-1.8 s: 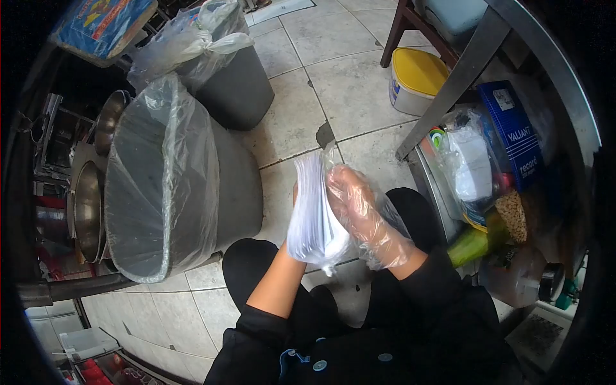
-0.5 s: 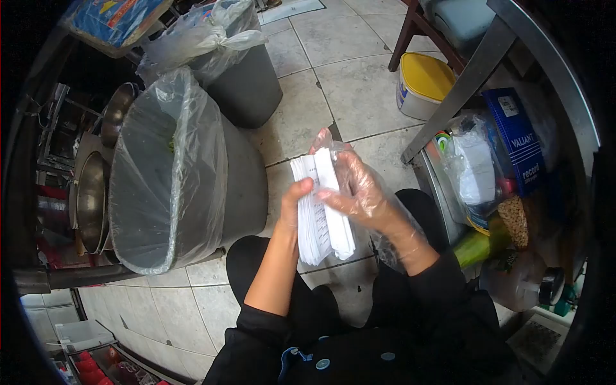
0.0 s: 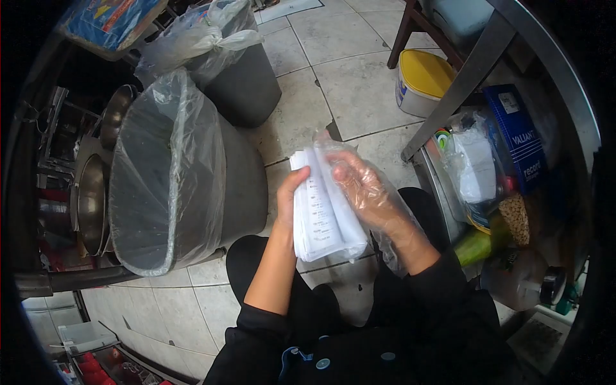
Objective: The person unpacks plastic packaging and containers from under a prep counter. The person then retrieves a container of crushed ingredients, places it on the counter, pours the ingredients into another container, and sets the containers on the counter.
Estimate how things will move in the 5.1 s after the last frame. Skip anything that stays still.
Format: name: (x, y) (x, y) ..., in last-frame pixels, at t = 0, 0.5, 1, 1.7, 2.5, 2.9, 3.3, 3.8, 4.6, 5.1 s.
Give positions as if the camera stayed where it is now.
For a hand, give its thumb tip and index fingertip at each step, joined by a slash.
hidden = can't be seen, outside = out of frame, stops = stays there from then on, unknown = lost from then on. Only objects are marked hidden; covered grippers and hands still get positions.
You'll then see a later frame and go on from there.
stack of white paper sheets: (323, 207) (327, 197) (175, 180) hidden hidden hidden hidden hidden hidden hidden
clear plastic wrapper: (345, 207) (355, 189) (391, 170) (341, 160) (174, 18) (178, 35) (179, 27) hidden hidden hidden
left hand: (301, 174)/(322, 153) (318, 174)/(318, 154) (146, 223)/(129, 202) (329, 135)/(331, 122) (197, 28)/(181, 38) (213, 36)/(193, 39) (198, 34)/(174, 35) (350, 155)/(349, 147) (414, 105)/(390, 59) (498, 48)/(499, 32)
right hand: (333, 175)/(326, 160) (376, 135)/(372, 130) (407, 130)/(401, 131) (357, 156)/(352, 143) (384, 157)/(379, 154) (364, 175)/(363, 173) (358, 179)/(356, 176) (351, 184)/(348, 179) (399, 182)/(395, 173) (466, 228)/(467, 221)

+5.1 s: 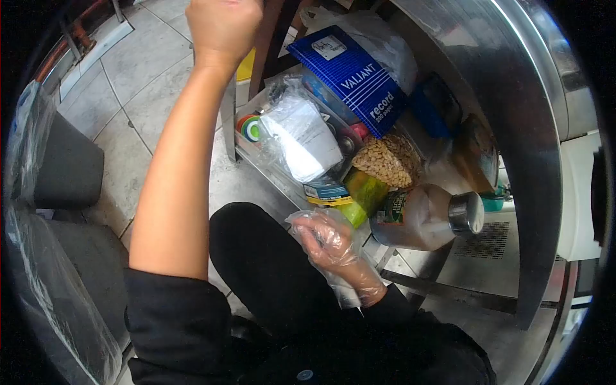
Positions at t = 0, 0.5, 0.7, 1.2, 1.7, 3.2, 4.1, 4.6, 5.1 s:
white plastic bag: (380, 46) (380, 46) (367, 38) (344, 73) (236, 260) (219, 285) (143, 220) (211, 15) (209, 44)
left hand: outside outside outside (259, 27)/outside (215, 301)/(200, 243) (186, 289)/(183, 262) (130, 236)/(128, 225) (242, 49)/(215, 37) (236, 59)/(213, 42)
right hand: (304, 228)/(300, 221) (377, 107)/(380, 99) (379, 51)/(383, 51) (383, 134)/(368, 116) (328, 163)/(332, 127) (256, 292)/(250, 252) (353, 96)/(356, 95) (332, 91)/(340, 93) (353, 64)/(358, 59)

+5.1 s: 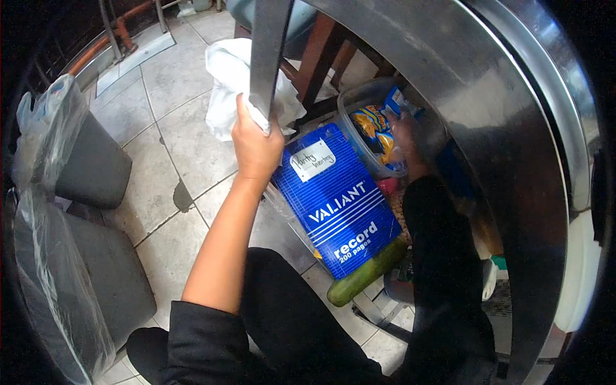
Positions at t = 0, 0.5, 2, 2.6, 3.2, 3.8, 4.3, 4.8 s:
white plastic bag: (245, 89) (225, 116) outside outside outside stops
blue ice cream tub with purple label: (454, 164) (454, 164) hidden hidden hidden hidden (454, 162) (323, 183)
left hand: (271, 110)/(250, 89) (260, 160)/(236, 130) (155, 276)/(161, 252) (144, 136)/(134, 110) outside unknown
right hand: (385, 116)/(391, 111) (352, 133)/(360, 116) unknown

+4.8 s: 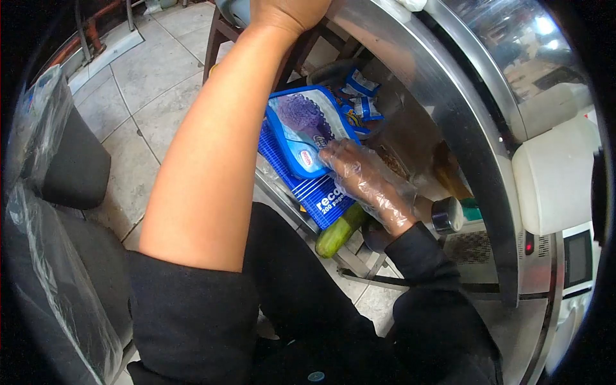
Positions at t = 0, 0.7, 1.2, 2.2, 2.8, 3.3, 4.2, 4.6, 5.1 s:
large clear rectangular container: (448, 171) (447, 157) (360, 124) (277, 233) (297, 306) hidden hidden hidden hidden
large clear plastic lid: hidden hidden (366, 119) (277, 232) (352, 305) hidden hidden hidden hidden
left hand: outside outside (307, 11)/outside (111, 200)/(128, 144) (334, 11)/outside (350, 79)/(325, 130) unknown
right hand: (338, 169)/(326, 155) (391, 133)/(391, 122) (353, 176)/(359, 164) (325, 233)/(317, 213) (342, 326)/(334, 265) unknown

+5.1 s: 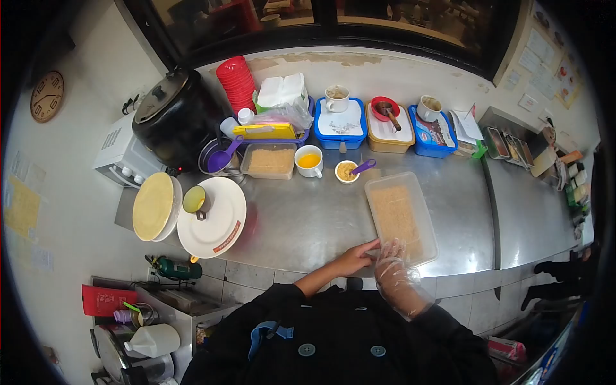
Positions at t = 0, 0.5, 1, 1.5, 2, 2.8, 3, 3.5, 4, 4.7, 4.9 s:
large clear rectangular container: (399, 219) (398, 222) (396, 228) (395, 228) (395, 228) (410, 239) (419, 244) (393, 210) (366, 190) (362, 192) (360, 192)
large clear plastic lid: (400, 218) (395, 222) (429, 235) (470, 242) stops
small clear rectangular container: (269, 163) (269, 163) (269, 163) (268, 162) (285, 189) (326, 229) (326, 229) (331, 235) stops
small clear plastic lid: (269, 160) (269, 160) (269, 160) (268, 160) (285, 186) (297, 172) (272, 184) (275, 189) stops
left hand: (369, 262)/(379, 238) (364, 280)/(371, 239) (370, 260)/(367, 236) (291, 183)/(287, 170) (299, 215)/(299, 211) (270, 167)/(269, 168) (250, 179)/(246, 176) (308, 218)/(302, 204) (314, 186)/(314, 176) (288, 178)/(314, 172) (288, 177)/(321, 173)
right hand: (380, 267)/(383, 247) (369, 268)/(374, 245) (431, 236)/(432, 216) (475, 274)/(480, 271) (447, 260)/(448, 266) (428, 275)/(428, 271) (454, 270)/(461, 258) (441, 226)/(455, 192) (400, 202)/(414, 169) (410, 204)/(417, 171) (407, 210)/(413, 175)

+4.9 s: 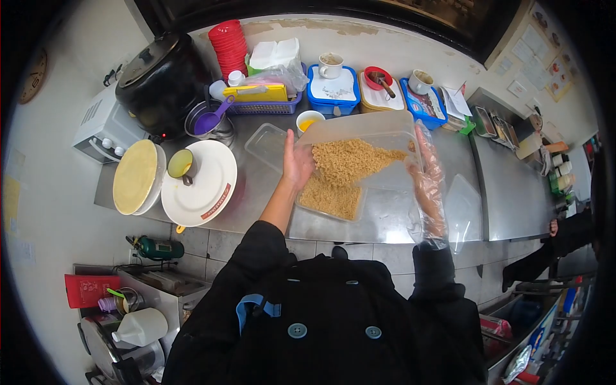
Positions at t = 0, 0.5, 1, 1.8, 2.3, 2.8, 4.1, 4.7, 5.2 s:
large clear rectangular container: (358, 152) (355, 153) (350, 162) (347, 164) (354, 165) (351, 166) (354, 163) (351, 181) (355, 180)
left hand: (287, 132)/(318, 131) (291, 141)/(313, 138) (290, 153)/(307, 147) (288, 158)/(305, 149) (291, 155)/(309, 144) (290, 153)/(307, 141) (277, 140)/(313, 136) (300, 179)/(302, 167) (276, 145)/(309, 144)
right hand: (411, 166)/(417, 131) (408, 175)/(416, 141) (403, 186)/(413, 155) (399, 190)/(407, 160) (400, 189)/(414, 158) (399, 190)/(413, 159) (416, 189)/(418, 155) (414, 211)/(411, 171) (412, 207)/(423, 168)

